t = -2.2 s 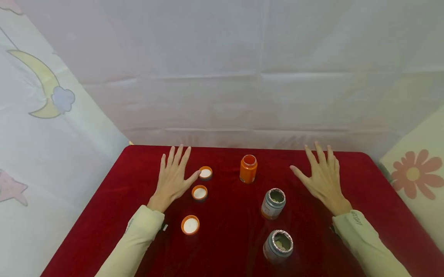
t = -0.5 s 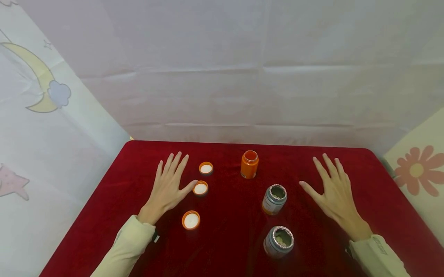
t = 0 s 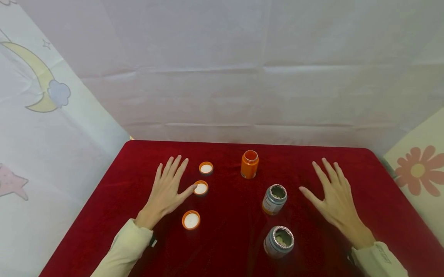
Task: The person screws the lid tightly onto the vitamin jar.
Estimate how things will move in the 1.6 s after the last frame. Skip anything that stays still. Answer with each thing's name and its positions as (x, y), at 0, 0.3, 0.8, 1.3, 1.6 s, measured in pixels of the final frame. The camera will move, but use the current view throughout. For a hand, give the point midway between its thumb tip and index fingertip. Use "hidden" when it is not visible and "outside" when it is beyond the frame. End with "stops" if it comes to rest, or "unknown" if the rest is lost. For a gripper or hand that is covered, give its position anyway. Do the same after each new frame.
left hand: (196, 174) (196, 176) (197, 179) (201, 181) (204, 183)
right hand: (314, 176) (313, 180) (311, 188) (308, 199) (305, 205)

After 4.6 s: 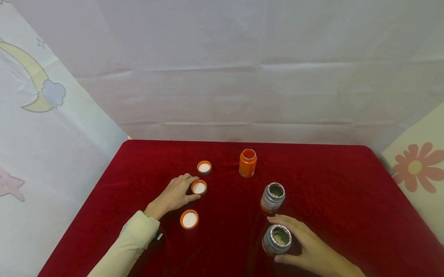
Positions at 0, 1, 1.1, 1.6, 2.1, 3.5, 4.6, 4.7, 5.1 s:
gray lid with orange and white interior: (198, 188) (199, 187) (199, 186) (200, 184) (200, 184) (207, 191) (215, 198) (216, 199) (217, 201)
gray vitamin jar: (277, 241) (276, 241) (276, 241) (277, 241) (275, 240) (267, 238) (265, 235) stops
left hand: (203, 189) (204, 187) (204, 187) (206, 186) (206, 186) (213, 193) (220, 200) (221, 201) (223, 204)
right hand: (277, 241) (278, 243) (278, 243) (277, 246) (276, 246) (268, 243) (265, 240) stops

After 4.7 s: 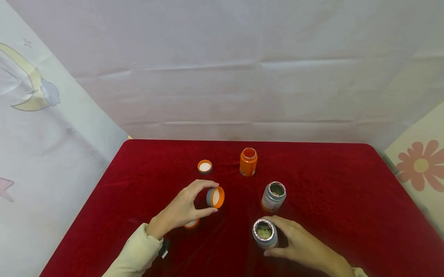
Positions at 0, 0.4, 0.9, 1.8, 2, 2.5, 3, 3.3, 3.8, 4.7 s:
gray lid with orange and white interior: (216, 198) (217, 200) (218, 203) (220, 204) (221, 205) (225, 209) (228, 213) (230, 216) (232, 221) (237, 226)
gray vitamin jar: (265, 235) (265, 235) (264, 235) (262, 235) (261, 235) (259, 236) (254, 236) (251, 236) stops
left hand: (221, 201) (223, 203) (226, 205) (226, 207) (226, 209) (231, 213) (235, 218) (237, 221) (241, 226) (246, 232)
right hand: (265, 240) (265, 240) (265, 240) (263, 241) (262, 240) (260, 241) (257, 241) (254, 240) (251, 238) (249, 236)

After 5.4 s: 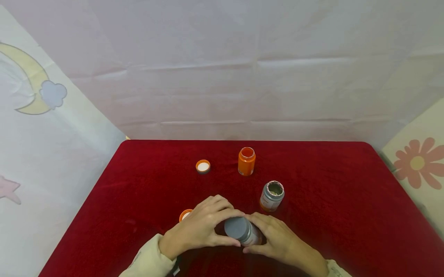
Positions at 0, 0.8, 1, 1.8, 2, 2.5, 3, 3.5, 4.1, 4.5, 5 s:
gray lid with orange and white interior: (237, 228) (255, 228) stops
left hand: (247, 233) (258, 230) (259, 232) (266, 230) (262, 231) (260, 225) (263, 234) (270, 231) (265, 230) stops
right hand: (246, 236) (253, 239) (255, 239) (256, 239) (254, 240) (254, 240) (255, 239) (255, 238) (255, 240) stops

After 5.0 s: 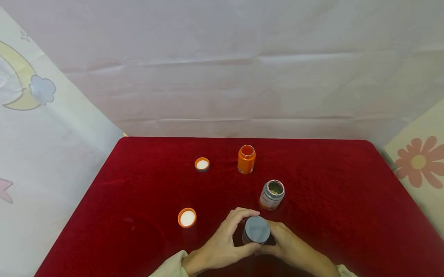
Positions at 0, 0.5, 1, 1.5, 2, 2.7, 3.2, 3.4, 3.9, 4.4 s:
gray lid with orange and white interior: (257, 229) (257, 229) (257, 230) (257, 229) (257, 229) (258, 230) (258, 229) (258, 229) (258, 229) (249, 218)
gray vitamin jar: (256, 237) (256, 237) (256, 238) (256, 237) (256, 238) (256, 238) (256, 237) (256, 237) (257, 236) (248, 225)
left hand: (265, 232) (267, 235) (274, 236) (264, 232) (271, 232) (272, 235) (268, 232) (267, 232) (268, 232) (259, 220)
right hand: (255, 242) (255, 242) (256, 241) (256, 242) (256, 240) (256, 240) (256, 241) (256, 242) (255, 241) (258, 231)

